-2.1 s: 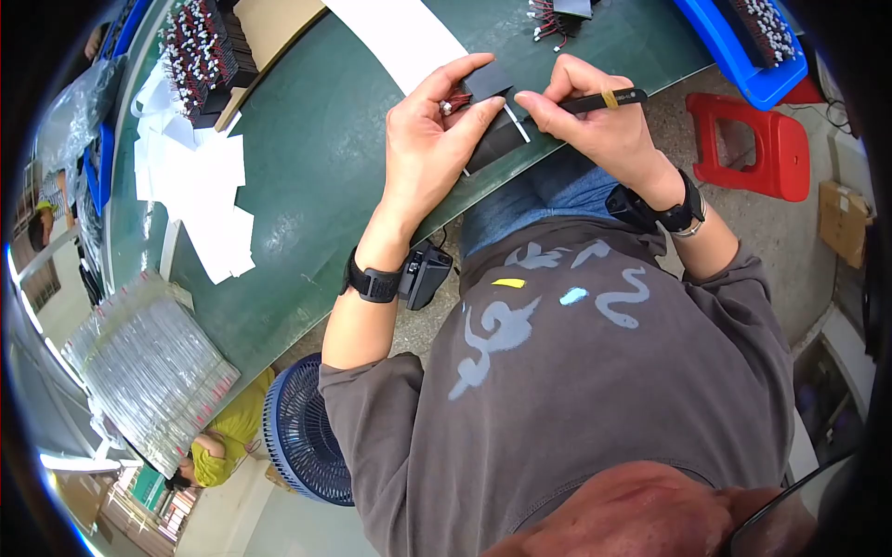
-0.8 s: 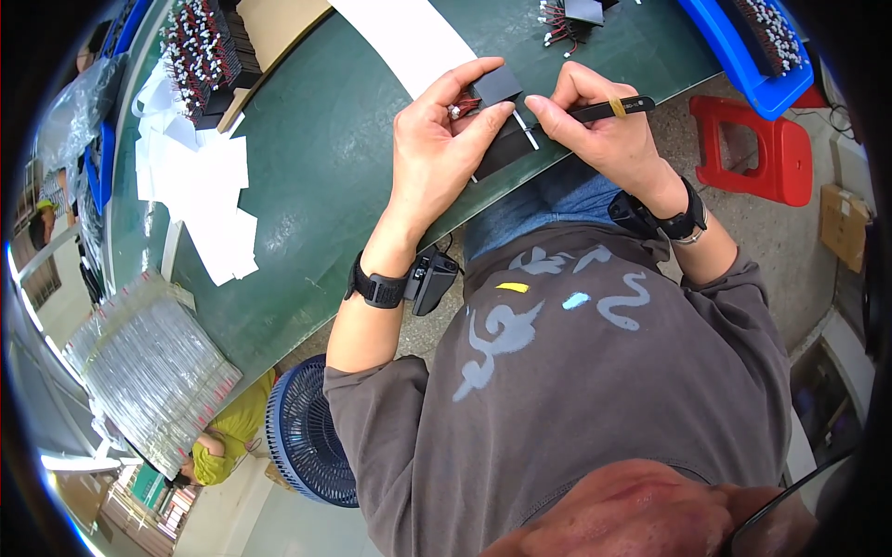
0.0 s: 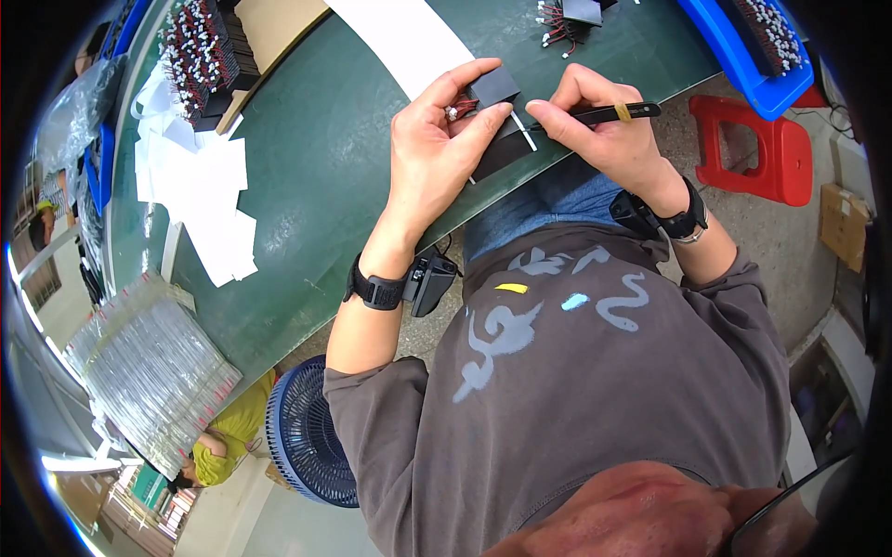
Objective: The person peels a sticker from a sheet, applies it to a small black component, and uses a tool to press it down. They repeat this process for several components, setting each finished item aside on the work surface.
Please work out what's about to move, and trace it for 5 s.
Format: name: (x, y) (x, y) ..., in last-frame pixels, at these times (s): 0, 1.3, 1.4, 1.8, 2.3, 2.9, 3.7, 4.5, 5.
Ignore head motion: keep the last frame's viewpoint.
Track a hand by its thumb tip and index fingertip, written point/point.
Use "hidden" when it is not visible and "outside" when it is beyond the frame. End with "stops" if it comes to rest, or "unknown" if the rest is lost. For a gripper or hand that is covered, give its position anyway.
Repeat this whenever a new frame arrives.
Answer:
black tweezers with yellow band: (596, 116) (593, 53) (594, 55) (587, 58) (586, 58) (590, 62) (577, 138) (579, 121) (575, 131)
right hand: (537, 114)/(563, 120) (560, 28)/(570, 62) (558, 31)/(569, 63) (551, 36)/(564, 65) (545, 36)/(559, 64) (544, 40)/(555, 68) (537, 113)/(543, 98) (517, 139)/(531, 140) (508, 133)/(529, 136)

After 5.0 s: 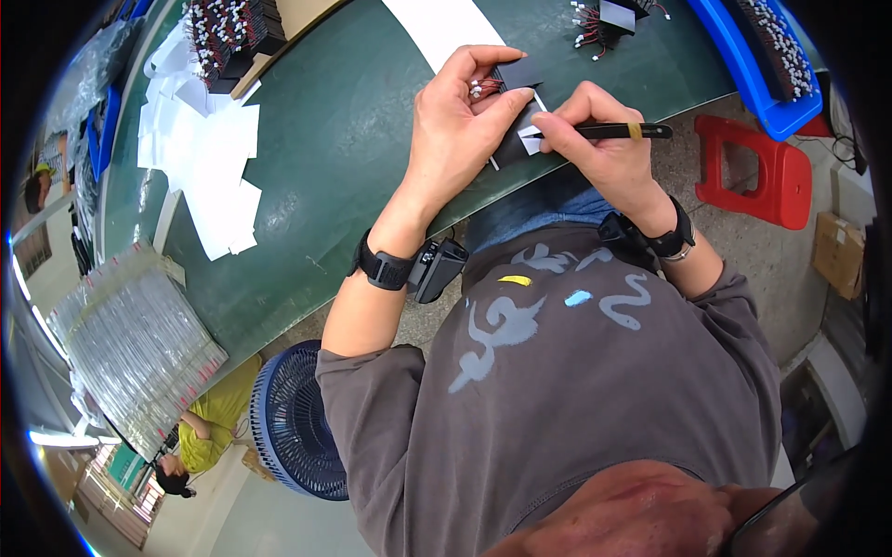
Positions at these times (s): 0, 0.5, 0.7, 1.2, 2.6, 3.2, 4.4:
black tweezers with yellow band: (598, 131) (603, 148) (592, 124) (582, 125) (611, 61) stops
right hand: (533, 125)/(553, 131) (534, 130)/(556, 135) (532, 118)/(551, 126) (527, 119)/(549, 127) (587, 28)/(580, 60) (578, 31)/(576, 57) (562, 34)/(571, 58)

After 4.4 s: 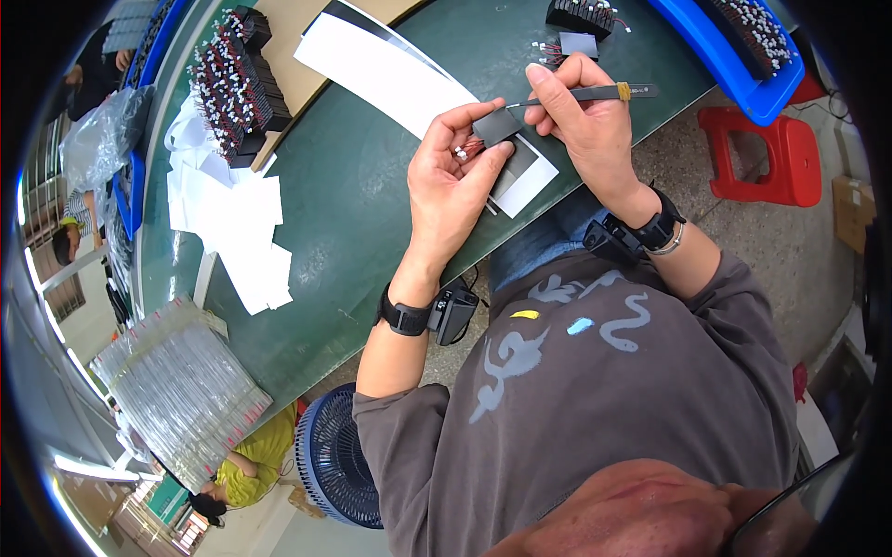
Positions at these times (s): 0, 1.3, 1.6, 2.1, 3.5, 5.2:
black tweezers with yellow band: (583, 95) (578, 149) (587, 147) (578, 146) (647, 65) (578, 108)
bunch of black wired components: (493, 130) (502, 140) (496, 140) (502, 151) (492, 137) hidden
small black wired component: hidden (512, 132) (522, 120) (511, 128) (579, 44) (580, 40)
left hand: (508, 147)/(490, 105) (516, 155)/(495, 102) (512, 149)/(503, 113) (490, 129)/(504, 124) (493, 138)/(497, 112) unknown
right hand: (531, 78)/(546, 98) (537, 145)/(540, 136) (545, 134)/(551, 128) (538, 137)/(538, 127) (603, 37)/(618, 28) (531, 129)/(553, 127)

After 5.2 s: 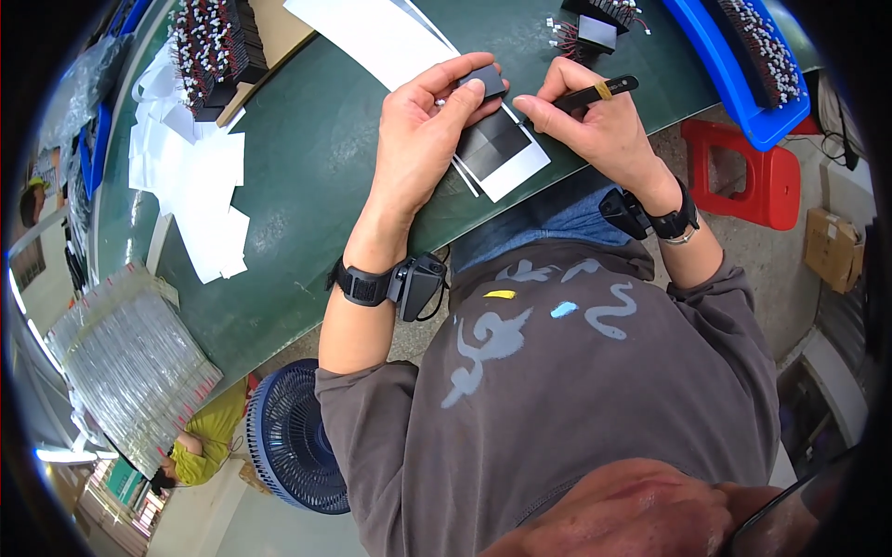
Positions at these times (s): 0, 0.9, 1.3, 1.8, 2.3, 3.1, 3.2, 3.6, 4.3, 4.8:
black tweezers with yellow band: (578, 97) (587, 62) (579, 61) (578, 62) (576, 62) (578, 62) (578, 62) (636, 115) (560, 121) (606, 104)
bunch of black wired components: hidden (487, 93) (483, 94) (482, 94) (482, 94) (479, 96) (479, 96) (463, 87) (489, 99) (491, 97)
small black wired component: hidden hidden hidden hidden hidden hidden hidden hidden (502, 94) (521, 77)
right hand: (525, 110)/(549, 112) (549, 40)/(554, 68) (544, 41)/(551, 67) (541, 44)/(548, 69) (537, 44)/(546, 68) (523, 46)/(536, 68) (524, 48)/(535, 67) (569, 63)/(574, 66) (525, 117)/(530, 105) (549, 98)/(554, 88)

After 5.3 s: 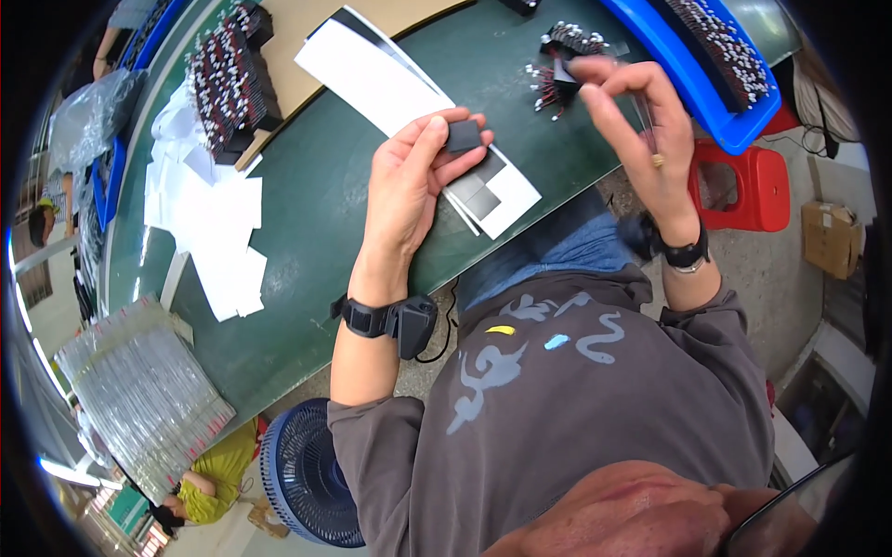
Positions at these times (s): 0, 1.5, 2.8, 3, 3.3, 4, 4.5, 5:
black tweezers with yellow band: (644, 118) (541, 154) (553, 111) stops
small black wired component: (560, 61) (531, 61) stops
left hand: (441, 123)/(462, 116) (457, 128)/(475, 109) (451, 138)/(469, 109) (453, 140)/(470, 107) (454, 143)/(467, 108) (452, 138)/(467, 107) stops
right hand: (591, 99)/(584, 78) (489, 170)/(516, 173) (511, 90)/(526, 117) stops

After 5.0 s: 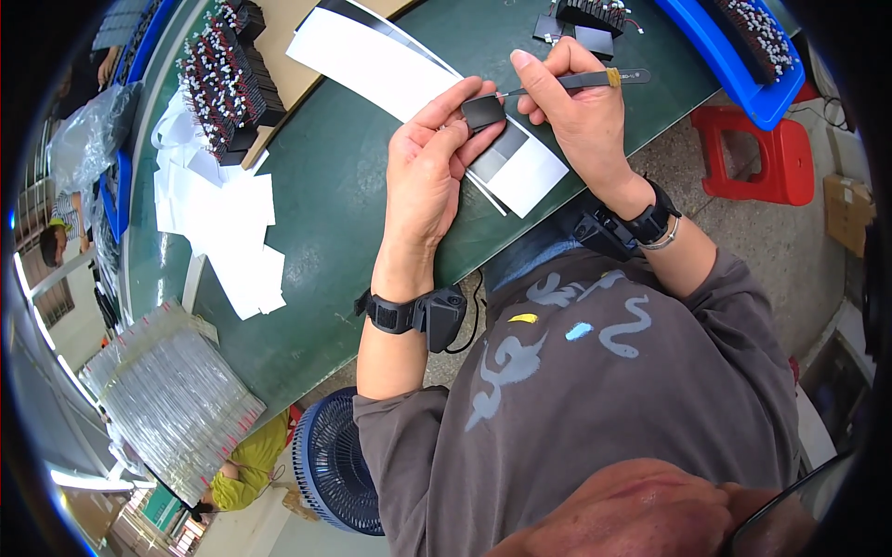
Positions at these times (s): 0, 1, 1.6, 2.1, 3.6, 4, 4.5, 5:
black tweezers with yellow band: (577, 81) (557, 151) (603, 147) (639, 147) (576, 90) (566, 84) (632, 179) (585, 73)
bunch of black wired components: (481, 113) (482, 126) (520, 128) (507, 117) (483, 97) (483, 97) (483, 100) (500, 118)
small black wired component: hidden hidden (537, 121) (562, 84) (564, 15) stops
left hand: (464, 112)/(476, 82) (477, 109)/(474, 80) (507, 140)/(507, 99) (502, 126)/(499, 95) (471, 86)/(483, 70) (470, 87)/(485, 71) (470, 93)/(486, 76) (483, 118)/(502, 91)
right hand: (516, 61)/(537, 86) (533, 119)/(536, 113) (552, 145)/(561, 130) (576, 110)/(587, 95) (523, 107)/(543, 109) (518, 104)/(542, 107) (564, 190)/(574, 186) (544, 58)/(555, 82)

